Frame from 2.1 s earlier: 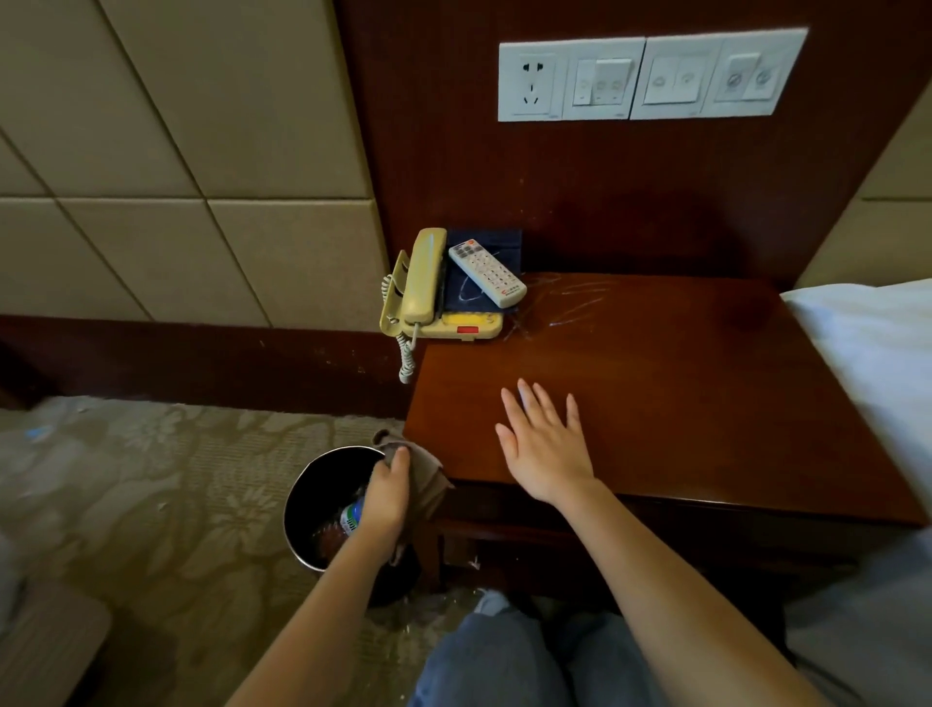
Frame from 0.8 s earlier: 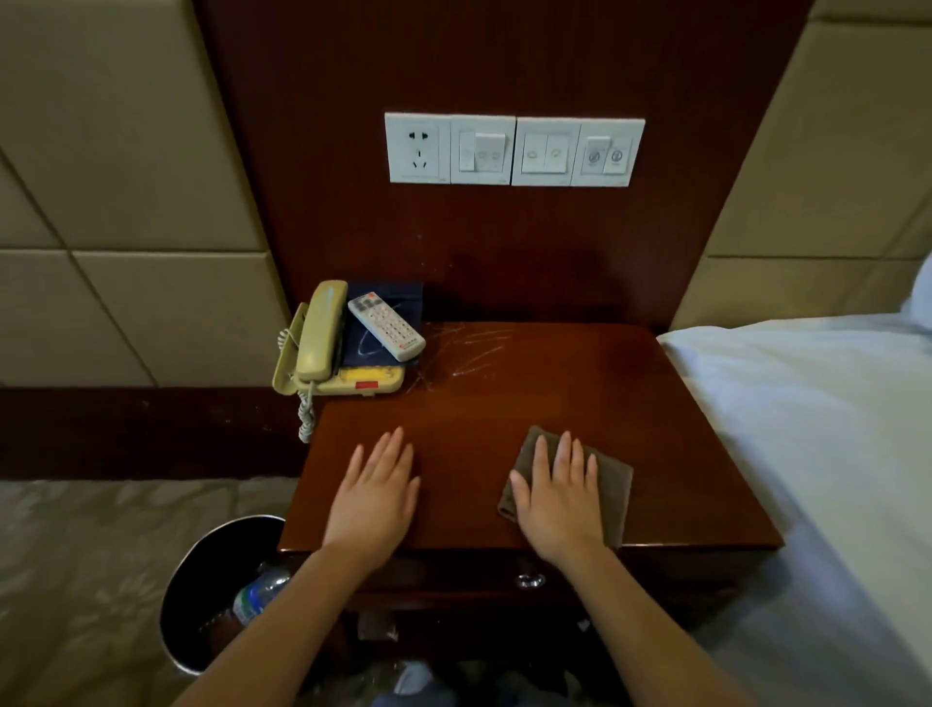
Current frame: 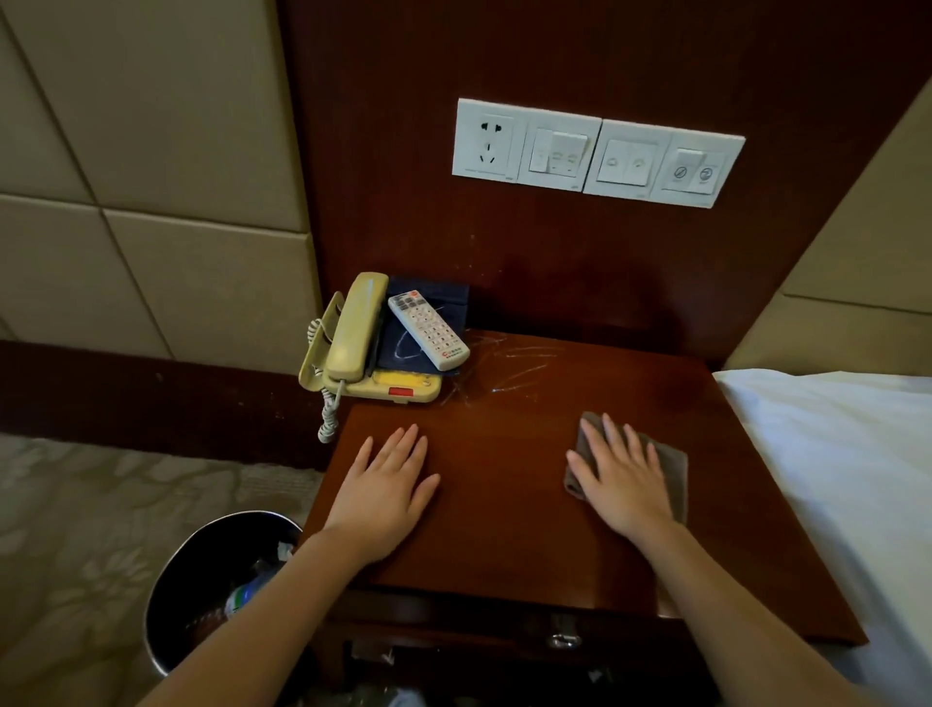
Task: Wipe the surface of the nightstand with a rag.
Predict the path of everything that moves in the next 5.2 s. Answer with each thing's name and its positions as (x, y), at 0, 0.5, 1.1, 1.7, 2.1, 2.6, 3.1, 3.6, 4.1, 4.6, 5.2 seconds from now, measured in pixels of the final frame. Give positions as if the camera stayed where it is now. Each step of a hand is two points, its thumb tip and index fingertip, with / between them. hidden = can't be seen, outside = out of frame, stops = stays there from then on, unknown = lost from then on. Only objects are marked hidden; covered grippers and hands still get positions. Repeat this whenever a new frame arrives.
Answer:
gray-brown rag: (629, 469) (558, 385) (532, 415) (594, 370) (555, 381) (508, 398) (504, 382) (502, 443) (511, 348) (488, 415) (530, 504)
left hand: (440, 471)/(428, 423) (492, 441)/(491, 395) (483, 422)/(482, 390) (484, 458)/(491, 410) (457, 477)/(476, 457) (450, 483)/(419, 490) (451, 479)/(423, 486) (435, 499)/(419, 490) (460, 446)/(446, 443) (421, 473)/(404, 485) (548, 490)/(543, 466)
right hand: (570, 449)/(584, 415) (507, 377)/(521, 350) (481, 421)/(479, 385) (548, 364)/(558, 338) (505, 378)/(514, 347) (455, 407)/(454, 373) (457, 378)/(463, 348) (452, 457)/(444, 410) (464, 339)/(469, 317) (435, 413)/(443, 383) (465, 538)/(467, 467)

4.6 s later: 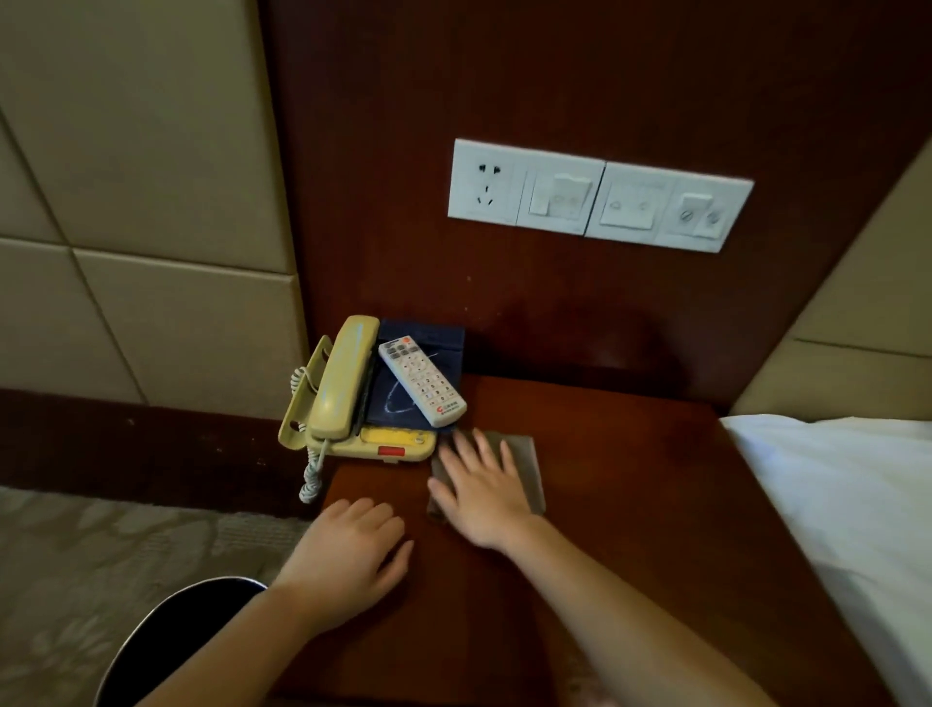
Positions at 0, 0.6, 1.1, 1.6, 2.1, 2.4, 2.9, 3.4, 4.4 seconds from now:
gray-brown rag: (488, 474) (537, 585) (834, 647) (510, 632) (574, 671) (805, 699) (804, 687) (379, 660) (801, 706)
left hand: (413, 550)/(395, 563) (561, 577)/(552, 542) (732, 625)/(686, 562) (413, 566)/(400, 511) outside/(579, 591) outside/(813, 649) outside/(841, 656) (383, 695)/(390, 592) outside/(812, 641)
right hand: (430, 473)/(438, 436) (464, 629)/(466, 539) (740, 618)/(750, 557) (423, 632)/(447, 555) (780, 644)/(783, 573) (915, 650)/(929, 575) (858, 647)/(837, 581) (664, 641)/(638, 596) outside

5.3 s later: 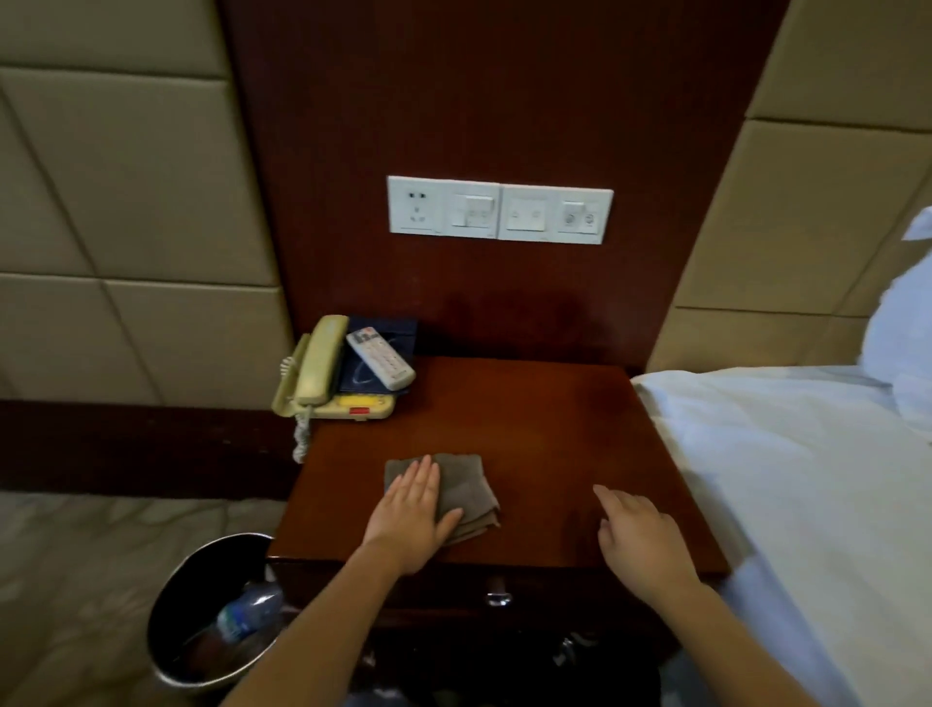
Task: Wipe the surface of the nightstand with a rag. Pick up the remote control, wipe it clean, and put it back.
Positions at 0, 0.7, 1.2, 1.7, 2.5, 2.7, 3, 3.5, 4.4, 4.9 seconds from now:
gray-brown rag: (444, 494) (370, 479) (371, 463) (389, 462) (435, 405) (364, 331) (424, 380) (343, 261) (355, 269) (403, 444)
white remote control: (380, 359) (380, 359) (372, 354) (396, 376) (442, 280) (418, 324) (441, 284) (438, 347) (412, 186) (382, 259)
left hand: (470, 502)/(439, 455) (387, 484)/(365, 439) (388, 466)/(377, 426) (363, 438)/(377, 451) (431, 350)/(456, 328) (368, 275)/(400, 272) (411, 315)/(450, 321) (355, 226)/(399, 228) (371, 280)/(404, 215) (386, 396)/(434, 279)
right hand: (600, 513)/(593, 472) (407, 436)/(405, 407) (377, 376)/(387, 349) (404, 402)/(427, 362) (437, 363)/(490, 269) (386, 424)/(456, 305) (414, 397)/(485, 285) (402, 472)/(481, 309) (382, 379)/(504, 232) (388, 450)/(485, 304)

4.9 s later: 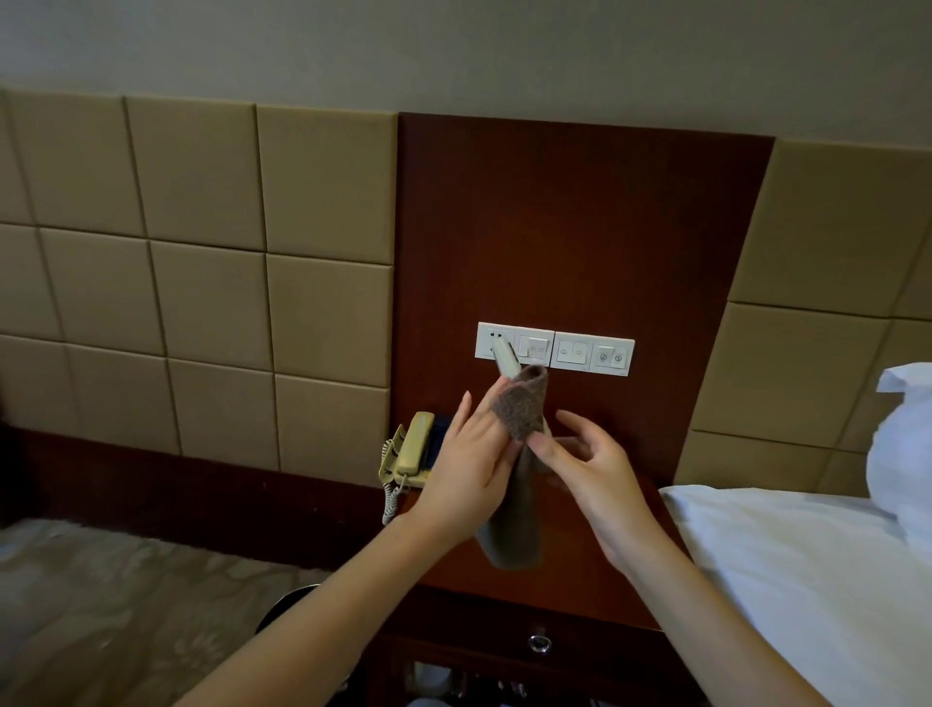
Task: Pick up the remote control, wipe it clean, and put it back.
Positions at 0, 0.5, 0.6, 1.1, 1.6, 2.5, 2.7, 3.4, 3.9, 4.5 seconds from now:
gray-brown rag: (517, 452) (458, 395) (453, 396) (485, 438) (456, 388) (451, 392) (475, 377) (451, 399) (485, 455) (430, 398)
white remote control: (517, 382) (495, 409) (481, 413) (508, 381) (500, 408) (490, 386) (520, 370) (486, 398) (507, 398) (493, 428)
left hand: (515, 430)/(532, 390) (461, 331)/(484, 336) (461, 319)/(491, 343) (474, 363)/(504, 382) (454, 327)/(477, 340) (452, 350)/(478, 359) (479, 361)/(501, 365) (452, 357)/(470, 364) (477, 416)/(502, 415) (474, 378)/(484, 389)
right hand: (528, 433)/(550, 402) (483, 468)/(516, 410) (473, 474)/(509, 412) (523, 419)/(540, 399) (490, 464)/(540, 386) (479, 426)/(501, 381) (509, 426)/(539, 366) (476, 478)/(500, 401) (490, 472)/(518, 404) (530, 445)/(509, 440)

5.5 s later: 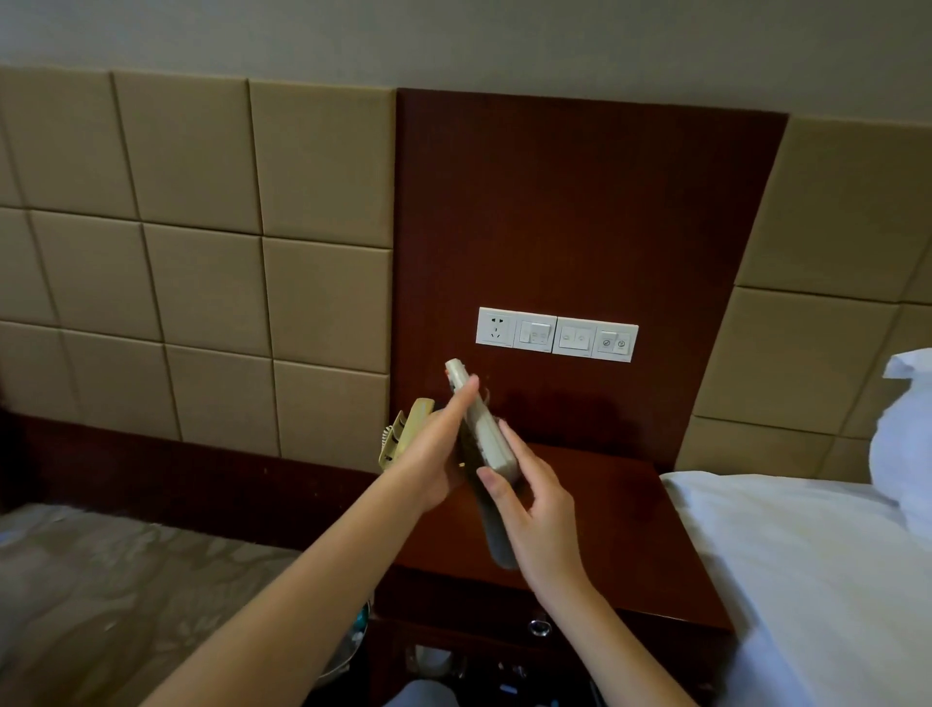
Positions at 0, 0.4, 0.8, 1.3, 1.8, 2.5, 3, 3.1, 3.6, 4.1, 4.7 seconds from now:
gray-brown rag: (485, 488) (498, 462) (523, 439) (483, 415) (475, 436) (489, 411) (543, 465) (600, 463) (675, 542) stops
white remote control: (482, 420) (452, 402) (446, 433) (470, 438) (469, 434) (495, 455) (493, 473) (504, 479) (596, 498) (630, 477) (639, 477)
left hand: (474, 377)/(493, 409) (440, 360)/(474, 381) (439, 389)/(486, 406) (473, 388)/(524, 400) (466, 387)/(522, 400) (500, 398)/(538, 410) (485, 426)/(520, 448) (497, 445)/(505, 468) (597, 486)/(592, 484) (622, 466)/(616, 467) (616, 457)/(612, 468)
right hand: (485, 468)/(502, 418) (495, 470)/(481, 481) (522, 402)/(513, 395) (483, 417)/(472, 372) (472, 430)/(470, 379) (492, 383)/(482, 364) (555, 438)/(542, 444) (620, 445)/(605, 448) (685, 521)/(682, 515) (646, 541)/(647, 557) (646, 548)/(649, 569)

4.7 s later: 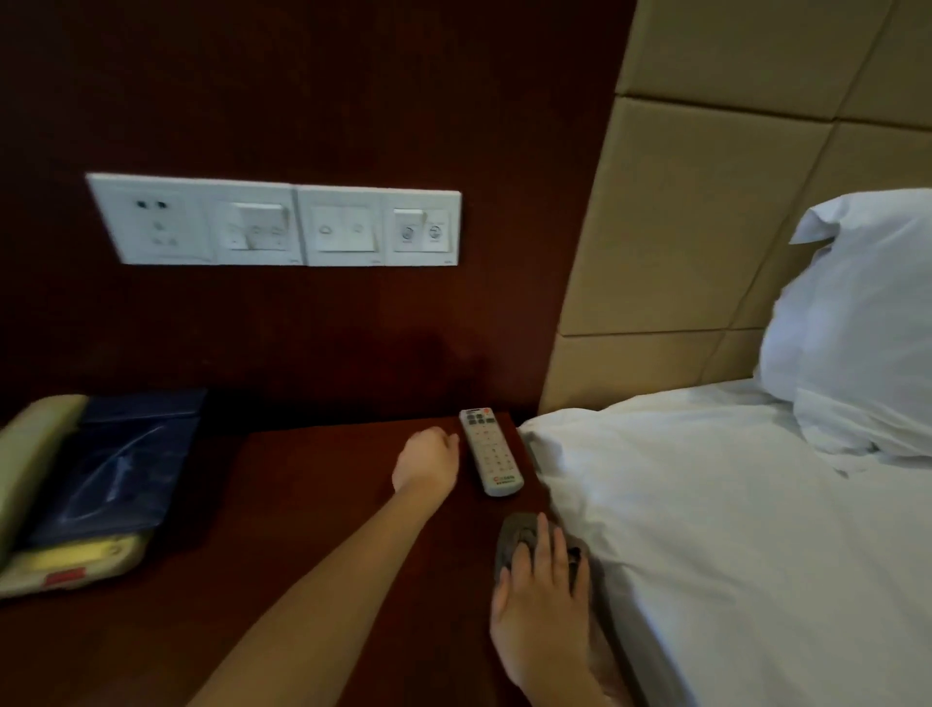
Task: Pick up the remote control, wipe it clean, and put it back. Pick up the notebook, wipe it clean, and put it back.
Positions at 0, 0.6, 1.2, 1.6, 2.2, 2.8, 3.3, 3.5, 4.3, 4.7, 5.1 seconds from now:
gray-brown rag: (536, 554) (349, 631) (329, 629) (320, 679) outside hidden hidden hidden hidden hidden hidden
dark blue notebook: (116, 466) (123, 461) (121, 461) (121, 490) outside hidden hidden hidden hidden hidden hidden
left hand: (450, 429)/(447, 444) (139, 523)/(152, 557) (157, 498)/(182, 504) (117, 583)/(140, 551) unknown
right hand: (503, 590)/(511, 608) (285, 663)/(309, 609) (263, 657)/(293, 604) outside/(295, 647) unknown

